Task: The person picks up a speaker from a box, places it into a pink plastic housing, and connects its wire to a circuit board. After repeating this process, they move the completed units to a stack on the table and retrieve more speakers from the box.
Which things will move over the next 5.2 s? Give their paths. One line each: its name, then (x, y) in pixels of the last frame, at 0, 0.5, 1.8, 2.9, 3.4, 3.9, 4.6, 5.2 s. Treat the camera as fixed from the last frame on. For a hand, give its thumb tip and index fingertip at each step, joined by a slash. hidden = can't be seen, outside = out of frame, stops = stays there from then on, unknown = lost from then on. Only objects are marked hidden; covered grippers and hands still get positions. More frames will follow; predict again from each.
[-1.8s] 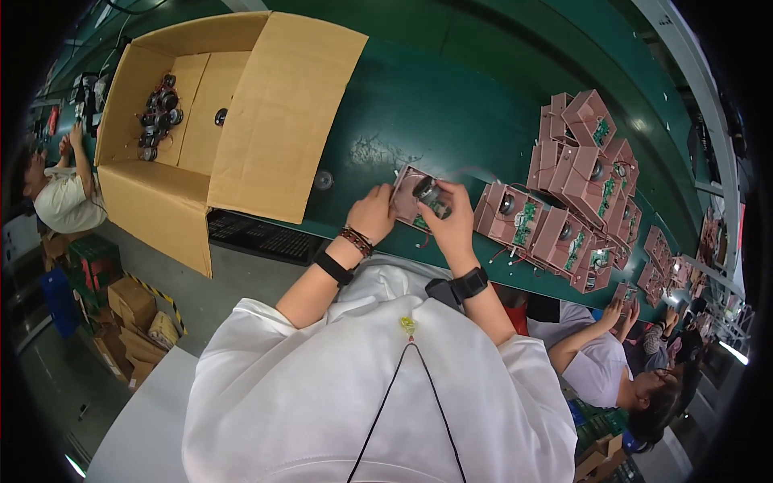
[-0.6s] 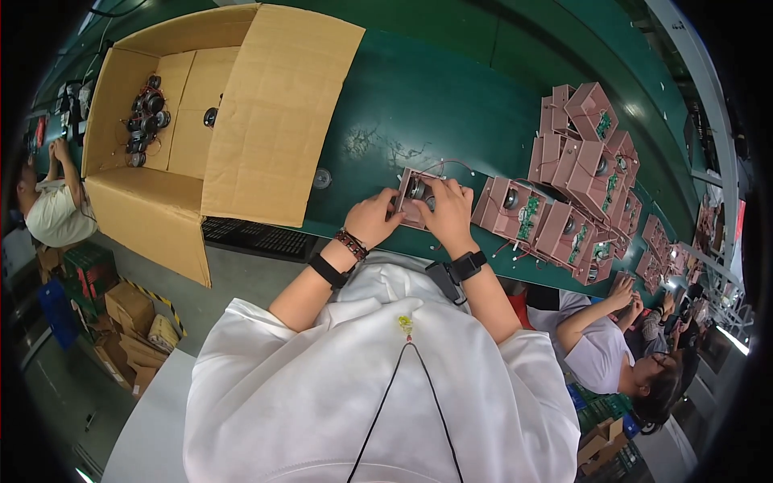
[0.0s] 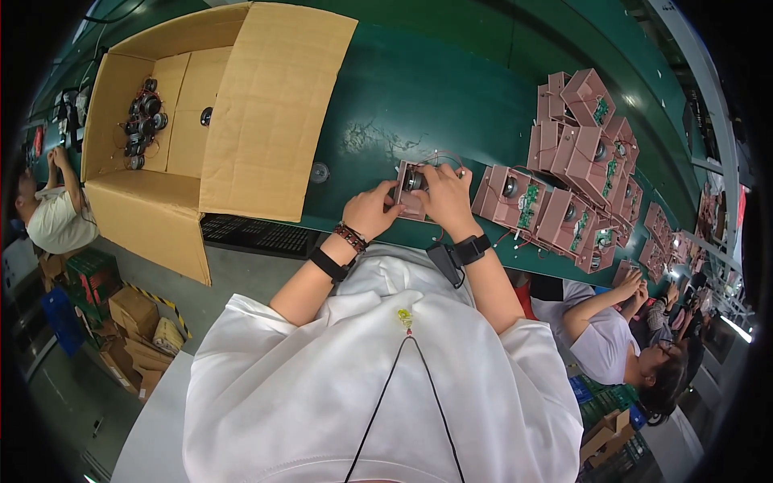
left hand: (400, 207)/(395, 185) (405, 195)/(399, 172) (404, 163)/(407, 149) (397, 154)/(393, 143) (406, 179)/(393, 159) stops
right hand: (417, 194)/(423, 173) (416, 193)/(421, 172) (440, 187)/(445, 174) (445, 164)/(449, 162) (436, 174)/(439, 172) (432, 178)/(436, 174) stops

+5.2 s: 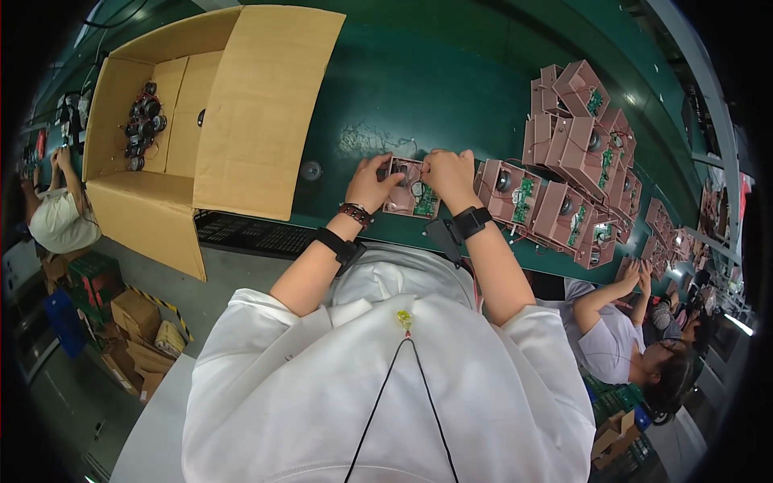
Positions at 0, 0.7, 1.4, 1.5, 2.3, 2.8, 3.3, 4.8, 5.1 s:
pink plastic housing with circuit board: (412, 190) (417, 183) (525, 201) stops
round black speaker: (397, 175) (397, 165) (520, 185) stops
pink plastic housing with circuit board: hidden (628, 140) (628, 140) (628, 140) (641, 132) (419, 184) (410, 187) (413, 176) (413, 176)
round black speaker: (310, 170) (310, 170) (310, 170) (310, 170) (329, 170) (340, 170) (354, 194) (414, 209) (426, 203)
left hand: (399, 176)/(386, 155) (385, 190)/(378, 181) (487, 202)/(479, 189) (484, 203)/(477, 187) (318, 173)/(304, 160) (332, 156)/(341, 161) (350, 199)/(362, 173) (402, 200)/(413, 179) (417, 198)/(425, 177)
right hand: (427, 176)/(428, 175) (460, 223)/(476, 203) (581, 214)/(593, 198) (648, 183)/(655, 177) (655, 148)/(656, 150) (461, 161)/(465, 156) (431, 167)/(430, 153) (410, 222)/(417, 189) (421, 220)/(430, 187)

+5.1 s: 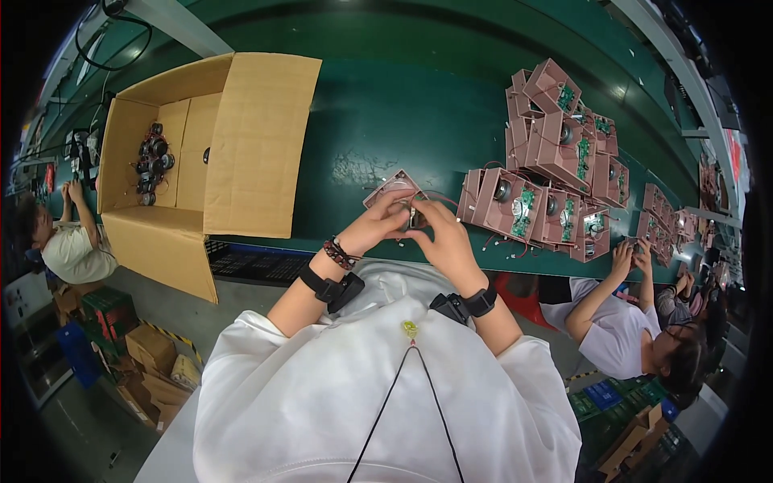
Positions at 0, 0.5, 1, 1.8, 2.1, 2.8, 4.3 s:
pink plastic housing with circuit board: (396, 193) (394, 218) (390, 223) (391, 218) (393, 216) (392, 218) (385, 218)
round black speaker: (411, 216) (410, 206) (387, 211) (390, 208) (385, 205) (384, 208) (375, 200)
left hand: (405, 214)/(412, 194) (374, 219)/(367, 200) (406, 227)/(401, 189) (377, 221)/(365, 194) (376, 227)/(366, 202) (376, 229)/(369, 207) (377, 205)/(371, 189)
right hand: (411, 234)/(415, 203) (408, 217)/(418, 198) (401, 224)/(408, 199) (391, 221)/(405, 199) (388, 220)/(396, 200) (387, 221)/(394, 201) (386, 215)/(389, 204)

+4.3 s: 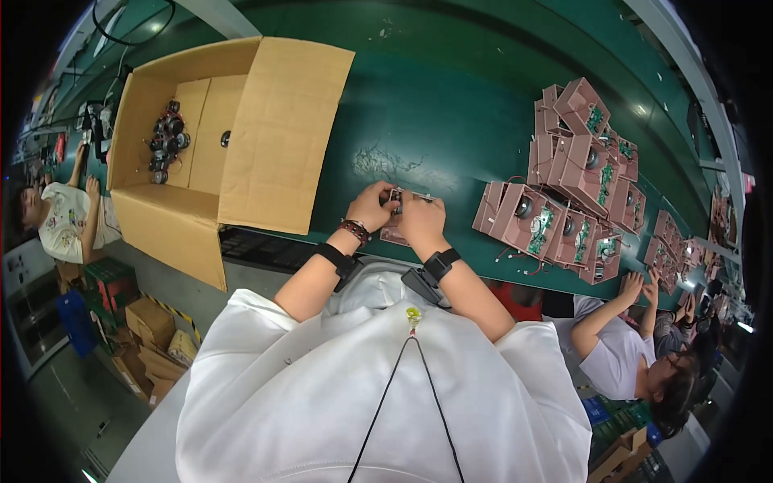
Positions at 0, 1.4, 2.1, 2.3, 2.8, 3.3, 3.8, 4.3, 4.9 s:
pink plastic housing with circuit board: (401, 217) (639, 285) (622, 257) (622, 257) (622, 257) hidden hidden hidden hidden
round black speaker: (393, 198) (638, 274) (615, 247) hidden hidden hidden hidden hidden hidden
pink plastic housing with circuit board: (582, 107) (582, 107) (582, 107) (582, 107) (582, 107) (562, 55) (459, 167) (465, 173) (465, 173)
small bunch of black speakers: (225, 139) (225, 139) (225, 139) (225, 139) (225, 139) (225, 139) (225, 139) (258, 136) (242, 99)
left hand: (395, 204)/(389, 186) (435, 175)/(439, 183) (452, 177)/(461, 192) (452, 185)/(461, 199) (535, 86)/(510, 80) (527, 47)/(517, 41) (444, 190)/(436, 182) (248, 160)/(261, 121) (248, 116)/(231, 68)
right hand: (402, 214)/(407, 203) (645, 291)/(648, 286) (651, 205)/(656, 198) (628, 160)/(631, 152) (649, 175)/(654, 159) (642, 294)/(648, 267) (484, 219)/(474, 208) (365, 192)/(358, 185) (354, 159)/(346, 141)

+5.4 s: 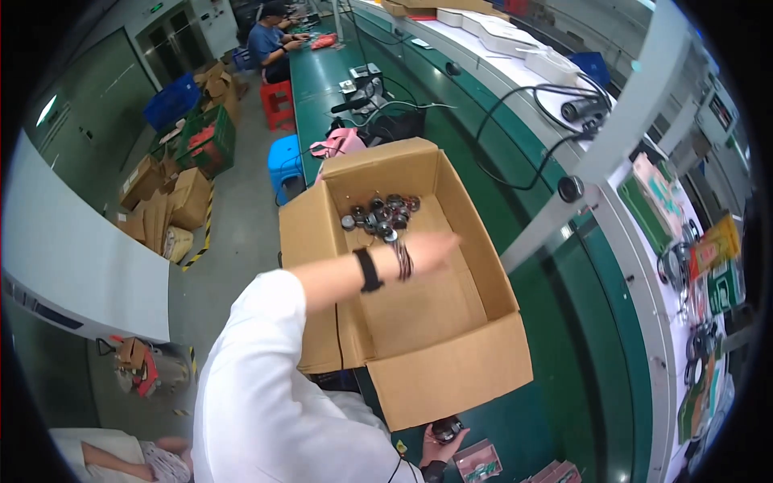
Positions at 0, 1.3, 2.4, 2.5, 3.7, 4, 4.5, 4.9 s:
small bunch of black speakers: (447, 429) hidden hidden hidden hidden (459, 404) stops
large bunch of black speakers: (391, 215) (401, 223) (407, 231) (410, 231) (429, 232) (478, 380) (439, 398) (452, 404)
left hand: (445, 270)/(459, 242) (392, 260)/(408, 232) (395, 268)/(415, 228) (396, 267)/(419, 229) (437, 228)/(442, 207) (448, 360)/(478, 323) (432, 399)/(445, 364) (422, 410)/(450, 401)
right hand: (468, 423)/(457, 412) (448, 411)/(465, 403) (452, 406)/(472, 399) (452, 407)/(472, 400) (444, 408)/(459, 404) (442, 405)/(463, 398) (419, 456)/(428, 453) (420, 448)/(430, 446)

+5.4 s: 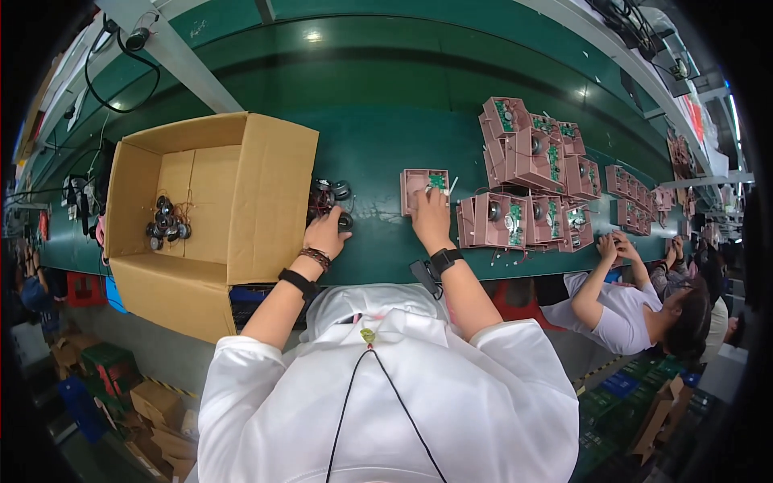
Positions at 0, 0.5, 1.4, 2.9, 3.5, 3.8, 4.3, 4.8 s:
pink plastic housing with circuit board: (424, 191) (398, 209) (402, 215) (390, 232) stops
round black speaker: (343, 221) (364, 221) (460, 240) (385, 225) (386, 225) (399, 219) (399, 218) (384, 222)
left hand: (340, 234)/(340, 215) (374, 235)/(368, 196) (374, 215)/(369, 194) (380, 254)/(369, 231) (381, 250)/(369, 230) (375, 221)/(368, 205) (356, 198)/(358, 196) (374, 246)/(369, 226)
right hand: (413, 212)/(418, 198) (394, 244)/(395, 223) (460, 251)/(455, 231) (388, 238)/(387, 217) (389, 236)/(387, 215) (401, 232)/(401, 209) (400, 231)/(403, 207) (387, 235)/(385, 213)

